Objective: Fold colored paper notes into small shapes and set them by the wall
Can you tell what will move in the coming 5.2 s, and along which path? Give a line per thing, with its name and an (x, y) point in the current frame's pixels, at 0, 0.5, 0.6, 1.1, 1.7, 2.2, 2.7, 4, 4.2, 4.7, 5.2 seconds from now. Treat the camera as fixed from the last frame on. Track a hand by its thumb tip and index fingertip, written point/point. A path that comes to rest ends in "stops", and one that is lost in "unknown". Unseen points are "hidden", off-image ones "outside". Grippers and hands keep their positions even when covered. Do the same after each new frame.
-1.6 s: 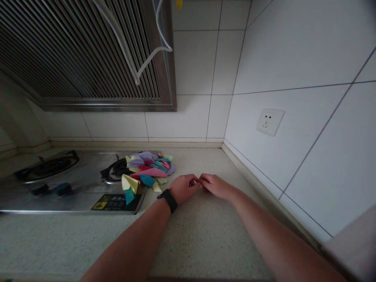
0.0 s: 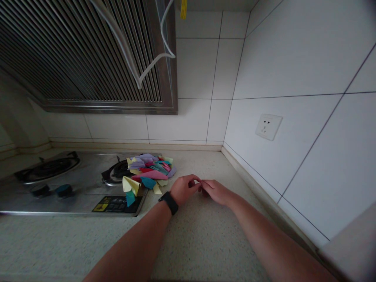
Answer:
pink paper airplane: (153, 175) (153, 175) (153, 175) (153, 175) (153, 175) (153, 175) (153, 175) (153, 175) (154, 175) (158, 175) (167, 170)
left hand: (200, 185)/(201, 183) (197, 188)/(200, 184) (197, 188)/(200, 184) (201, 193)/(202, 188) (200, 195)/(202, 190) (200, 194)/(201, 188) (199, 194)/(202, 186) (193, 185)/(196, 182) (173, 170)/(174, 167) (155, 178)/(156, 170) (163, 172)/(163, 171)
right hand: (201, 183)/(200, 192) (198, 184)/(198, 193) (197, 184)/(198, 193) (201, 188)/(199, 189) (203, 191)/(199, 190) (202, 190)/(200, 190) (203, 187)/(200, 187) (208, 179)/(207, 177) (208, 179)/(207, 178) stops

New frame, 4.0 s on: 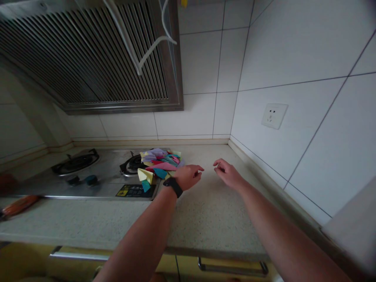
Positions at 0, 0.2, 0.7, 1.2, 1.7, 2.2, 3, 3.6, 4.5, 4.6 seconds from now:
pink paper airplane: (163, 167) (165, 167) (169, 167) (177, 161) (187, 166) (194, 169) (205, 165) stops
left hand: (201, 174)/(204, 171) (182, 160)/(183, 158) (167, 169)/(167, 163) (173, 163)/(173, 162) (183, 162)/(181, 162) (189, 166)/(187, 168) (200, 178)/(195, 169) (197, 175)/(197, 171) (195, 172)/(193, 171) (194, 171)/(192, 170)
right hand: (215, 169)/(214, 167) (215, 169)/(214, 168) (215, 169)/(214, 169) (215, 170)/(213, 170) (210, 173)/(209, 173) (206, 174)/(203, 174) (209, 169)/(208, 171) (210, 168)/(209, 170) (214, 168)/(214, 165) (215, 169)/(214, 166)

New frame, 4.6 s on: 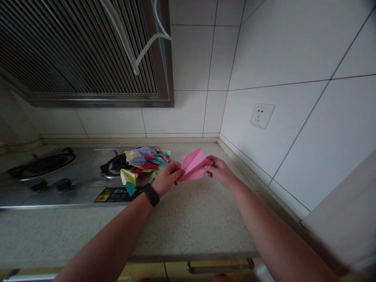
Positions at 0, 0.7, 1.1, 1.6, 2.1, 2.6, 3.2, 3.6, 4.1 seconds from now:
pink paper airplane: (194, 165) (192, 162) (193, 163) (198, 171) (192, 160) (203, 172) (229, 178) (233, 182) (236, 182)
left hand: (184, 170)/(182, 169) (180, 165)/(177, 165) (183, 170)/(180, 167) (179, 172)/(185, 169) (180, 166)/(180, 163) (190, 176)/(188, 170) (219, 183)/(219, 181) (221, 183)/(223, 183) (220, 183)/(225, 182)
right hand: (205, 168)/(204, 165) (206, 166)/(208, 167) (206, 162)/(206, 164) (208, 161)/(205, 161) (209, 159)/(205, 157) (241, 147)/(238, 146) (253, 147)/(250, 146) (251, 148)/(252, 144) (249, 149)/(251, 145)

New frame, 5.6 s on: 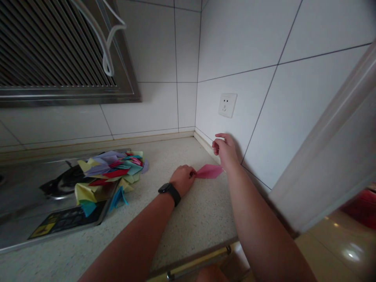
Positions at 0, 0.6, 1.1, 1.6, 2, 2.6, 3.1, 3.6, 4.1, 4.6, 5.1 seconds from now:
small blue folded paper: (119, 197) (119, 197) (119, 197) (119, 197) (159, 162) (173, 173) (172, 175) stops
left hand: (194, 175)/(196, 175) (194, 172)/(193, 172) (154, 173)/(155, 173) unknown
right hand: (216, 141)/(216, 136) (193, 153)/(190, 150) (188, 157)/(186, 155) (191, 155)/(189, 154) (191, 157)/(187, 156) (176, 169)/(175, 166) (175, 173)/(174, 170) stops

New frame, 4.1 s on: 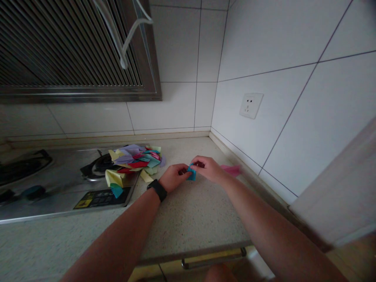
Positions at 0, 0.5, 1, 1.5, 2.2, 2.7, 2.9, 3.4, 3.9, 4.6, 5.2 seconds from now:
small blue folded paper: (192, 173) (191, 173) (189, 173) (191, 167) (190, 166) (194, 164) (192, 164) (192, 166) (191, 164) (191, 164) (187, 166)
left hand: (192, 173)/(191, 174) (193, 173)/(191, 174) (192, 171)/(189, 174) (191, 170)/(190, 172) (188, 170)/(189, 168) (191, 170)/(192, 167) (190, 168)/(190, 168) (188, 168)/(187, 171) (188, 166)/(186, 168) (187, 166)/(184, 168) (189, 169)/(187, 169)

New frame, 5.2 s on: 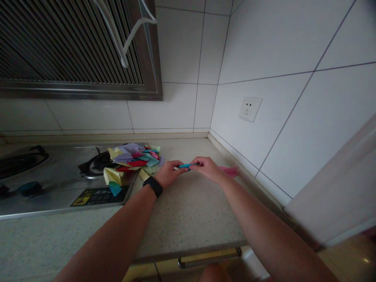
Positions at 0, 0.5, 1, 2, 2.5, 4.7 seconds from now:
small blue folded paper: (186, 166) (189, 169) (188, 168) (184, 157) (189, 154) (210, 143)
left hand: (188, 169)/(186, 169) (188, 172)/(184, 175) (188, 171)/(186, 174) (184, 163)/(187, 166) (188, 166)/(189, 169) (191, 176)/(195, 179)
right hand: (190, 168)/(191, 167) (193, 167)/(195, 170) (193, 165)/(196, 168) (191, 168)/(187, 163) (195, 164)/(190, 157) (202, 149)/(207, 148)

